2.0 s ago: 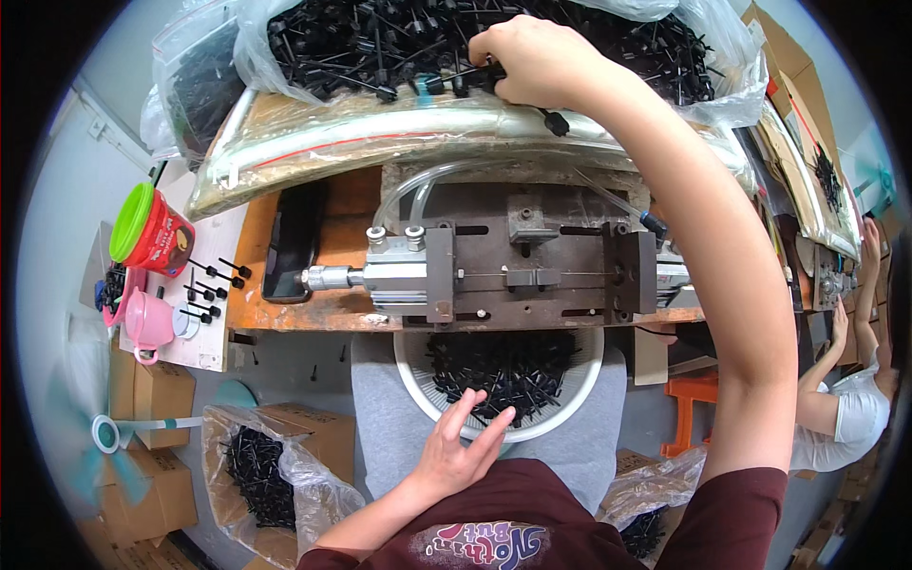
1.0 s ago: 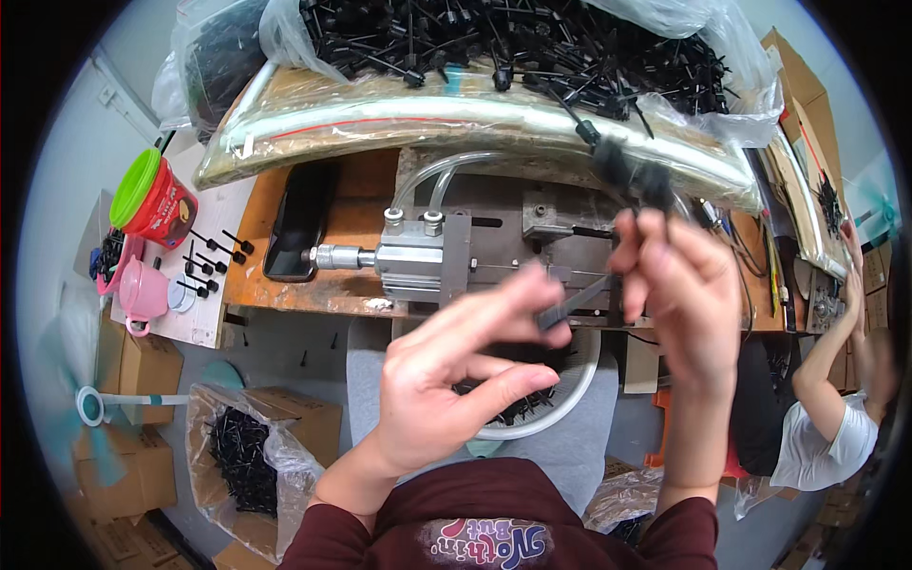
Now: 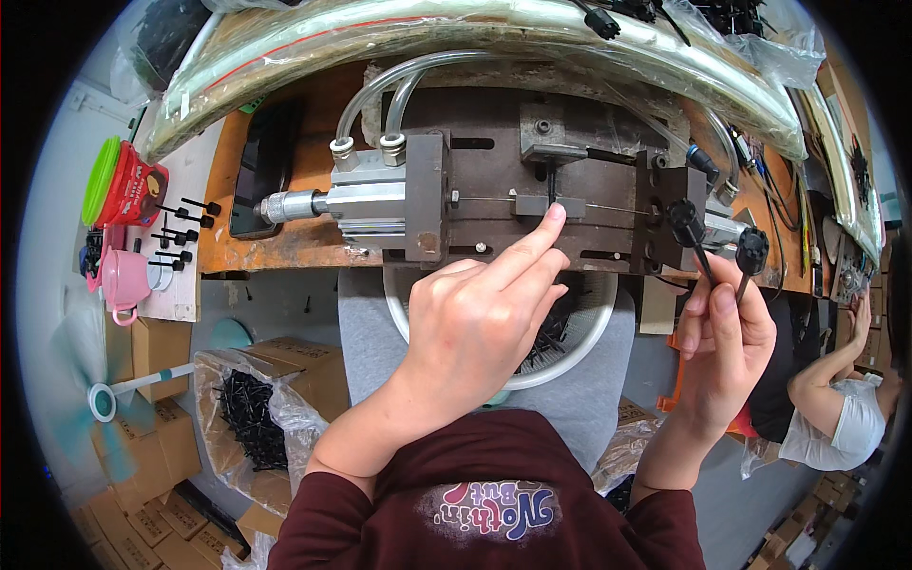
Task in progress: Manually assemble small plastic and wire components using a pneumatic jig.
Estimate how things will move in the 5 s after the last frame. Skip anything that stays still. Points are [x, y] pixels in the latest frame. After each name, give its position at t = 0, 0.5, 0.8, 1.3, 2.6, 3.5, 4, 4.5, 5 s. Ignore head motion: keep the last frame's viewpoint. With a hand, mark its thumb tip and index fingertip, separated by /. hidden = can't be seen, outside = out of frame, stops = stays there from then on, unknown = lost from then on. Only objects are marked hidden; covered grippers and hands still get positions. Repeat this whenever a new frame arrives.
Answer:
black plastic stem with cap: [551, 188] [549, 235] hidden hidden hidden hidden hidden hidden hidden
black plastic stem with cap: [691, 235] [586, 350] [552, 201] [551, 193] [554, 201] hidden hidden hidden hidden
black plastic stem with cap: [750, 259] [640, 341] [765, 335] [688, 364] [675, 183] [545, 197] hidden hidden hidden
black plastic stem with cap: hidden hidden hidden hidden hidden outside [547, 196] [548, 183] [547, 182]
left hand: [550, 292]/[548, 267] [560, 404]/[582, 331] [544, 321]/[550, 285] [550, 317]/[568, 265] [563, 315]/[568, 262] [556, 59]/outside [530, 311]/[545, 277] [542, 292]/[544, 266] [539, 291]/[542, 266]
right hand: [715, 291]/[696, 252] [647, 353]/[632, 319] [720, 323]/[688, 265] [668, 310]/[679, 282] [683, 210]/[667, 153] [565, 311]/[560, 282] [698, 11]/outside outside outside

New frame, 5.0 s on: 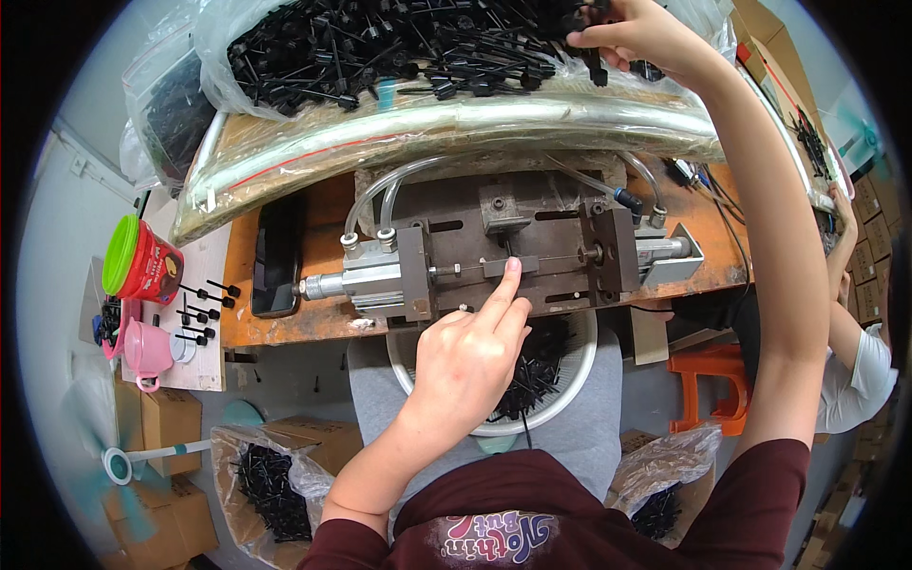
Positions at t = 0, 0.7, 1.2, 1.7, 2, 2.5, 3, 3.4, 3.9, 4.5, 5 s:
bunch of black plastic stems: [587, 36] [577, 300] [636, 312] [651, 318] [649, 311] [671, 306] [675, 321] [662, 377] [614, 372] [644, 375] [637, 358]
black plastic stem with cap: hidden [531, 357] [501, 266] [511, 251] [513, 285] hidden hidden hidden hidden hidden hidden
black plastic stem with cap: hidden hidden hidden [584, 351] [593, 358] [526, 261] [514, 255] [514, 252] hidden hidden hidden
black plastic stem with cap: hidden hidden hidden hidden hidden hidden hidden hidden [534, 305] [513, 253] hidden
left hand: [518, 336]/[515, 314] [528, 384]/[534, 330] [522, 357]/[514, 324] [528, 335]/[521, 312] [565, 406]/[574, 359] [525, 345]/[520, 321] [529, 339]/[522, 316] [532, 338]/[523, 310] [530, 378]/[534, 341] [522, 343]/[525, 310] [517, 363]/[529, 329]
right hand: [577, 42]/[585, 40] [562, 313]/[550, 313] [599, 315]/[597, 309] [639, 314]/[632, 313] [627, 316]/[613, 320] [643, 296]/[639, 272] [644, 312]/[647, 290] [619, 340]/[634, 321] [613, 322]/[606, 286] [627, 326]/[629, 300] [631, 288]/[631, 238]

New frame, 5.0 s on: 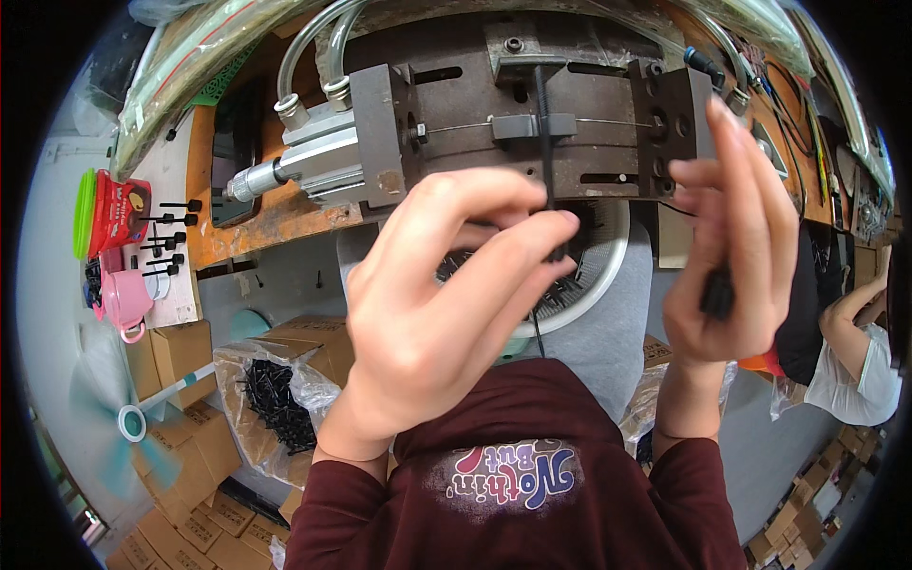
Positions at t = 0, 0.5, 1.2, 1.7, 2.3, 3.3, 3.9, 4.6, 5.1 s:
black plastic stem with cap: [546, 164] [536, 113] hidden hidden hidden hidden hidden hidden hidden
black plastic stem with cap: [717, 292] [725, 247] [530, 111] [535, 152] hidden hidden hidden hidden hidden
black plastic stem with cap: hidden hidden outside outside [524, 130] [528, 107] hidden hidden hidden
bunch of black plastic stems: hidden hidden hidden hidden outside [661, 71] [733, 164] [674, 207] [680, 221]
black plastic stem with cap: hidden hidden hidden hidden hidden [557, 204] [530, 108] [548, 190] hidden
black plastic stem with cap: hidden hidden hidden hidden hidden hidden hidden [638, 251] [533, 116]
left hand: [537, 268]/[557, 221] [540, 233]/[545, 194] outside outside [540, 255]/[538, 221] [554, 276]/[548, 158] [545, 230]/[546, 194] [597, 355]/[622, 286] [554, 233]/[541, 201]
right hand: [715, 184]/[725, 108] [681, 273]/[750, 199] [557, 221]/[555, 200] [572, 29]/outside outside [657, 185]/[639, 101] [723, 180]/[725, 140] [654, 220]/[643, 206] [671, 233]/[657, 199]

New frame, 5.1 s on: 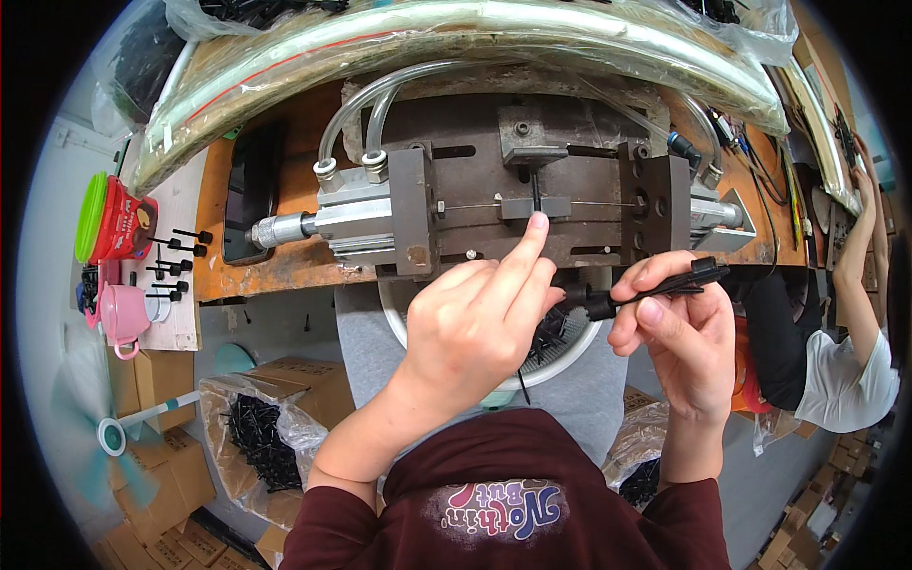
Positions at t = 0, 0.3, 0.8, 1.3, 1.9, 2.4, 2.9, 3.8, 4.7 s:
bunch of black plastic stems: [656, 289] [657, 297] [660, 281] [663, 303] [692, 299] hidden hidden hidden hidden
black plastic stem with cap: hidden [640, 301] [543, 229] [537, 193] hidden hidden hidden hidden hidden
black plastic stem with cap: hidden hidden hidden [622, 324] [525, 210] [536, 191] hidden hidden hidden
black plastic stem with cap: hidden hidden hidden hidden [699, 305] [686, 311] [550, 230] hidden hidden
left hand: [548, 298]/[539, 271] [548, 297]/[538, 265] [536, 329]/[546, 292] [538, 302]/[541, 266] [538, 326]/[543, 281] [538, 294]/[542, 265] [516, 386]/[527, 376] [525, 410]/[524, 399] [521, 413]/[525, 392]
right hand: [647, 300]/[637, 271] [646, 296]/[642, 276] [632, 291]/[627, 262] [670, 300]/[650, 296] [676, 295]/[654, 252] [691, 361]/[676, 280] [564, 305]/[564, 280] outside outside

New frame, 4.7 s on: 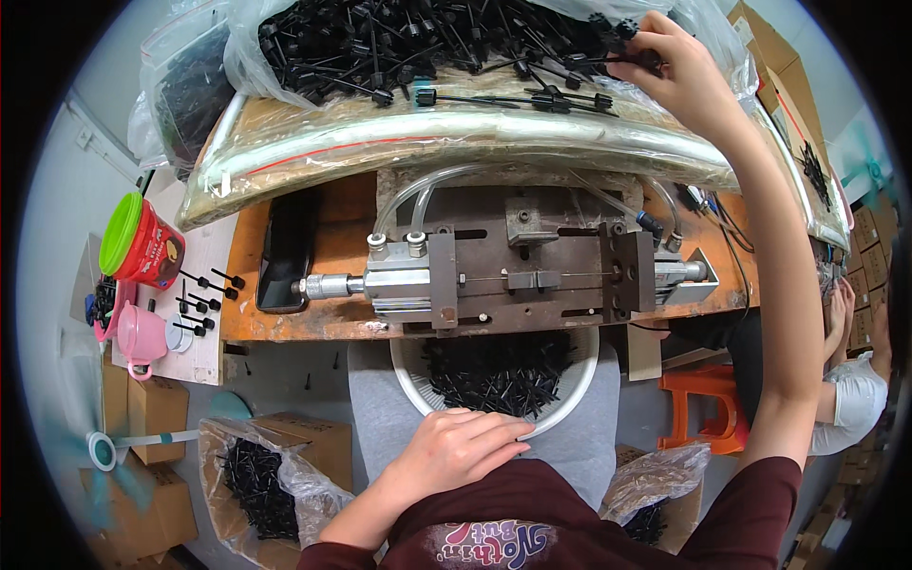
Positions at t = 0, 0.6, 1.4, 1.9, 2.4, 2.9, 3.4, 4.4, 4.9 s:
bunch of black plastic stems: [624, 43] [608, 72] [585, 45] [577, 341] [645, 346] [628, 351] [641, 334] [646, 340] [663, 334]
black plastic stem with cap: hidden hidden hidden [535, 366] [536, 270] [532, 262] hidden hidden hidden
black plastic stem with cap: hidden hidden hidden hidden hidden [615, 370] [538, 289] hidden hidden
black plastic stem with cap: hidden hidden hidden hidden hidden hidden hidden [546, 301] [536, 259]
left hand: [522, 447]/[526, 429] [539, 444]/[556, 399] [549, 456]/[561, 416] [532, 391]/[539, 337] [544, 356]/[541, 332] [541, 347]/[540, 320] [543, 370]/[545, 338] [550, 376]/[553, 343] [539, 352]/[541, 319]
right hand: [616, 66]/[630, 51] [598, 90]/[564, 47] [604, 73]/[589, 44] [571, 350]/[562, 310] [611, 339]/[617, 314] [617, 340]/[619, 312] [618, 335]/[620, 300] [627, 343]/[629, 312] [636, 336]/[640, 321]

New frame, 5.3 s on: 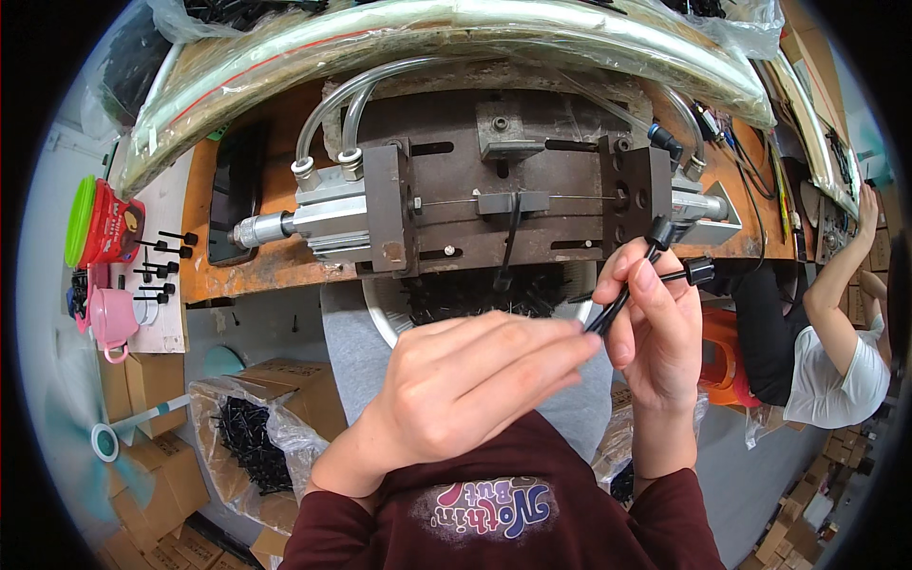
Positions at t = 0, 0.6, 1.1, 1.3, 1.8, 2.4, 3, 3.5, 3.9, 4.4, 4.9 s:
bunch of black plastic stems: [656, 271] [699, 275] [636, 320] [622, 327] hidden hidden hidden hidden hidden hidden hidden
black plastic stem with cap: [604, 319] [514, 196] [515, 216] [515, 216] hidden hidden hidden hidden hidden hidden hidden
black plastic stem with cap: hidden hidden [597, 326] [577, 342] [515, 185] hidden hidden hidden hidden hidden hidden
black plastic stem with cap: hidden hidden [650, 355] [621, 361] [633, 319] [530, 237] hidden hidden hidden hidden hidden
left hand: [564, 379]/[582, 340] [521, 298]/[521, 269] [567, 362]/[575, 297] [566, 371]/[584, 320] [516, 289]/[522, 257] [508, 376]/[510, 350] [537, 364]/[530, 347] [538, 352]/[528, 331] [498, 361]/[486, 350] [497, 383]/[495, 371] outside
right hand: [644, 263]/[618, 265] [666, 262]/[663, 228] [599, 302]/[609, 280] [585, 302]/[595, 274] [584, 372]/[656, 277] [536, 296]/[545, 268] [536, 256]/[535, 238] [512, 334]/[512, 312] [507, 347]/[500, 315] outside outside

